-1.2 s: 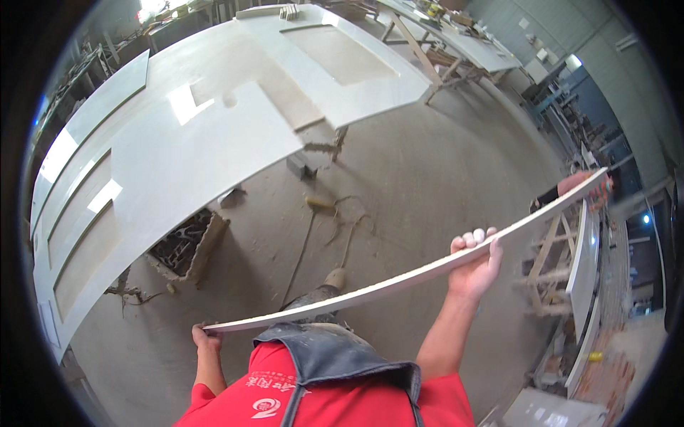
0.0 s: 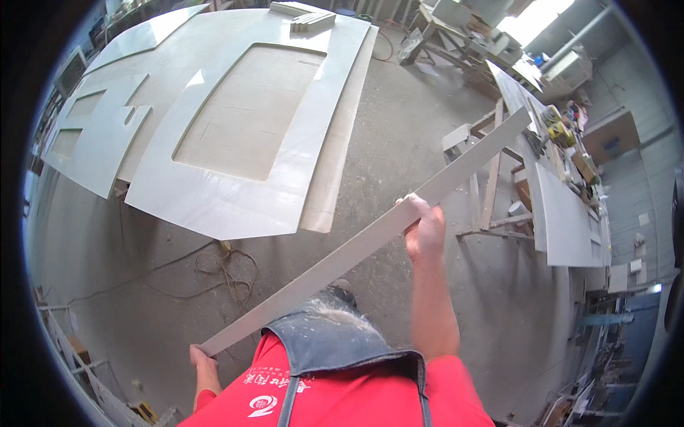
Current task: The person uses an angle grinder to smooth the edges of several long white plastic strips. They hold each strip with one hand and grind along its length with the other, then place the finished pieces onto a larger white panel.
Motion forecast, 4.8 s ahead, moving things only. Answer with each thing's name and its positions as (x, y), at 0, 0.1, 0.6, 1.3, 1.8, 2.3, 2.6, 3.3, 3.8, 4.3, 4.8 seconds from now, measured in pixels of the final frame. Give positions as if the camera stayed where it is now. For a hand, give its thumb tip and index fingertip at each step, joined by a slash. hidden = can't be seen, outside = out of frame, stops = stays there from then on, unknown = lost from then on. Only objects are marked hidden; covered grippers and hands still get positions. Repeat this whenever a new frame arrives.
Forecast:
long white strip: (358, 249) (372, 227) (387, 128) (363, 73) (359, 62) (339, 123) (339, 123) (335, 123) (351, 76) (348, 109) (359, 60)
left hand: (195, 342)/(199, 342) (203, 345)/(208, 346) (268, 356)/(273, 354) (276, 309)/(281, 311) (272, 310)/(275, 313) (278, 280)/(278, 283) (293, 276)/(279, 283) (289, 273)/(271, 282) (286, 314)/(274, 319) (291, 332)/(273, 339) (276, 329)/(267, 335)
right hand: (415, 194)/(419, 190) (422, 171)/(426, 169) (389, 94)/(385, 97) (361, 68)/(362, 76) (359, 70)/(366, 80) (365, 66)/(376, 73) (363, 65)/(373, 71) (363, 66)/(368, 69) (363, 71)/(369, 74) (376, 47)/(378, 47) (375, 42)/(371, 37)

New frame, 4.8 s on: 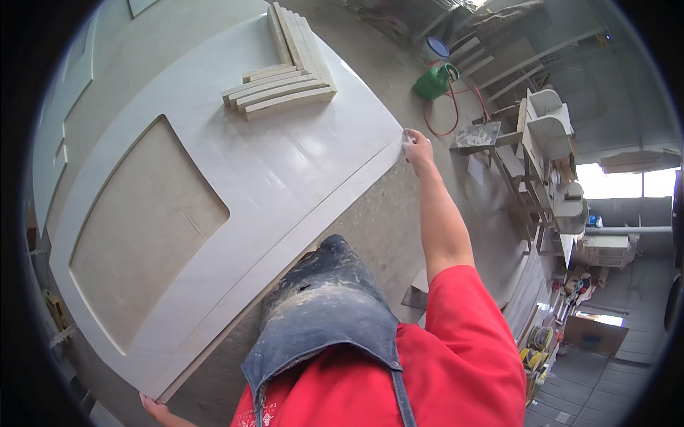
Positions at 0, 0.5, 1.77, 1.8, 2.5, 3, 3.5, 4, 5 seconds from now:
long white strip: (283, 252) (256, 282) (197, 356) (196, 357) (185, 365) (185, 365) hidden hidden hidden
left hand: (145, 392)/(140, 386) (147, 390)/(146, 384) (155, 384)/(149, 379) (155, 381)/(149, 375) (152, 373)/(145, 368) (183, 407)/(184, 400) (171, 399)/(175, 396) (110, 379)/(115, 375) unknown
right hand: (406, 145)/(407, 130) (408, 147)/(407, 132) (373, 233)/(378, 227) (365, 240)/(369, 234) (265, 376)/(264, 365) (164, 416)/(168, 409) (107, 395)/(113, 393) unknown

